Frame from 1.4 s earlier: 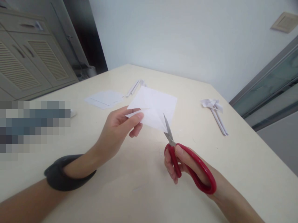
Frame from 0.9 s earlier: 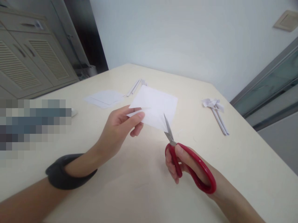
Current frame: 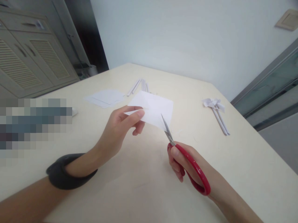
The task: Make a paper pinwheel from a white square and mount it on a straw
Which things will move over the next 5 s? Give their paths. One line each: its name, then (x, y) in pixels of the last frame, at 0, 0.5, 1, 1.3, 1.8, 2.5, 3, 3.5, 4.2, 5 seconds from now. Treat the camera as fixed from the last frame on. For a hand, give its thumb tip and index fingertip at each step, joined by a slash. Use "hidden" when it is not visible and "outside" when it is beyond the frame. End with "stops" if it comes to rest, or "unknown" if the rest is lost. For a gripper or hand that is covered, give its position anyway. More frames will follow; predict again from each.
creased white paper square: (151, 109) (153, 104) (152, 104) (153, 105) (154, 112) (153, 112) (155, 114) (155, 115) (154, 115) (157, 117)
red-handled scissors: (179, 154) (178, 155) (177, 157) (177, 157) (176, 156) (175, 157) (175, 157) stops
left hand: (144, 114)/(144, 123) (157, 128)/(150, 140) (156, 128)/(148, 143) (156, 128)/(148, 142) (158, 132)/(141, 147) (158, 130)/(145, 145) (159, 130)/(141, 146) (159, 130)/(143, 146) (159, 130)/(142, 147) (161, 134)/(144, 149)
right hand: (170, 150)/(179, 169) (166, 152)/(179, 167) (167, 152)/(181, 169) (167, 152)/(180, 169) (165, 152)/(182, 168) (165, 152)/(177, 167) (164, 152)/(179, 169) (163, 152)/(176, 168) (165, 150)/(178, 169) (167, 149)/(174, 172)

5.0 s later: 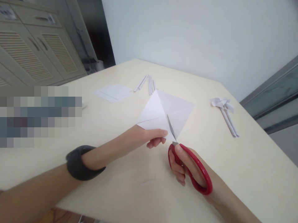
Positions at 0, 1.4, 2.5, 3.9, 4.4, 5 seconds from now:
creased white paper square: (165, 113) (166, 116) (167, 116) (169, 118) stops
left hand: (169, 131)/(151, 145) (167, 129)/(149, 143) (168, 129)/(150, 143) (171, 132)/(153, 147) (167, 125)/(155, 137) (167, 127)/(156, 138)

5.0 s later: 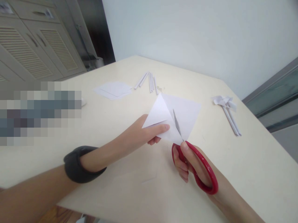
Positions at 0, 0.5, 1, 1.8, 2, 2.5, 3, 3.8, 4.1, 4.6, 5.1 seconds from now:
creased white paper square: (171, 118) (171, 118) (171, 117) (168, 114) (155, 101) (175, 138) (181, 122) (176, 123) (177, 122) (181, 117) (184, 117)
red-handled scissors: (187, 152) (187, 152) (187, 153) (185, 154) (184, 155) (214, 129) (214, 129) (212, 133) (208, 134) (213, 131) (220, 130)
left hand: (169, 125)/(157, 137) (168, 125)/(157, 137) (169, 126)/(157, 138) (168, 121)/(156, 132) (157, 108)/(148, 116) (172, 141)/(169, 143) (169, 119)/(169, 126) (171, 126)/(167, 131) (169, 123)/(166, 129) (171, 121)/(170, 127) (169, 122)/(165, 129)
right hand: (177, 145)/(187, 167) (176, 147)/(188, 169) (176, 148)/(187, 167) (174, 149)/(185, 167) (172, 150)/(184, 169) (207, 122)/(205, 140) (193, 136)/(204, 142) (195, 134)/(202, 139) (191, 136)/(200, 141) (196, 133)/(204, 141) (201, 129)/(205, 132)

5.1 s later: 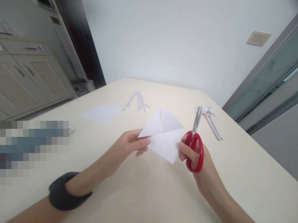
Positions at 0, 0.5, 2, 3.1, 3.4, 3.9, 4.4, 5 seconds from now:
creased white paper square: (164, 133) (168, 136) (142, 112) (149, 116) stops
red-handled scissors: (194, 140) (198, 139) (176, 154) (166, 165) stops
left hand: (152, 139)/(149, 146) (152, 139)/(152, 145) (141, 127)/(132, 148) (146, 133)/(134, 153) (146, 133)/(134, 154) (146, 133)/(134, 155) (147, 134)/(134, 155) (147, 136)/(133, 156)
right hand: (180, 141)/(183, 143) (183, 142)/(186, 139) (174, 146)/(174, 168) (163, 160)/(158, 175) (164, 158)/(159, 173) (164, 160)/(157, 176) stops

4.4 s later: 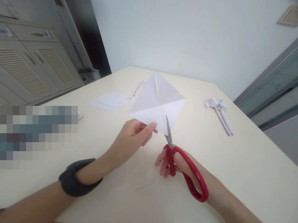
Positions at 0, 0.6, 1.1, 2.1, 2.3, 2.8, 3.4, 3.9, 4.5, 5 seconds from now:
right hand: (174, 151)/(164, 166) (174, 149)/(163, 166) (173, 147)/(165, 169) (172, 146)/(169, 170) (174, 146)/(168, 169) (174, 148)/(167, 174) (174, 147)/(168, 172) (173, 145)/(170, 175) (173, 146)/(168, 174) (172, 146)/(168, 169)

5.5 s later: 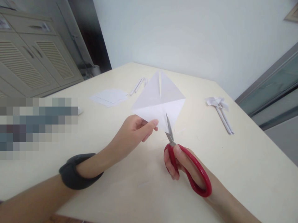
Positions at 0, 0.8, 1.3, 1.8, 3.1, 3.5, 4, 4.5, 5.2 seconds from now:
creased white paper square: (160, 103) (161, 104) (159, 104) (162, 104) (164, 108) stops
left hand: (158, 122)/(144, 140) (158, 122)/(144, 141) (158, 123)/(144, 141) (159, 123)/(144, 141) (160, 126)/(145, 143) stops
right hand: (172, 146)/(170, 165) (173, 142)/(173, 165) (174, 145)/(175, 165) (173, 143)/(177, 165) (173, 145)/(181, 168) (175, 144)/(182, 168) (174, 145)/(180, 167) (175, 143)/(179, 167) (174, 144)/(177, 166)

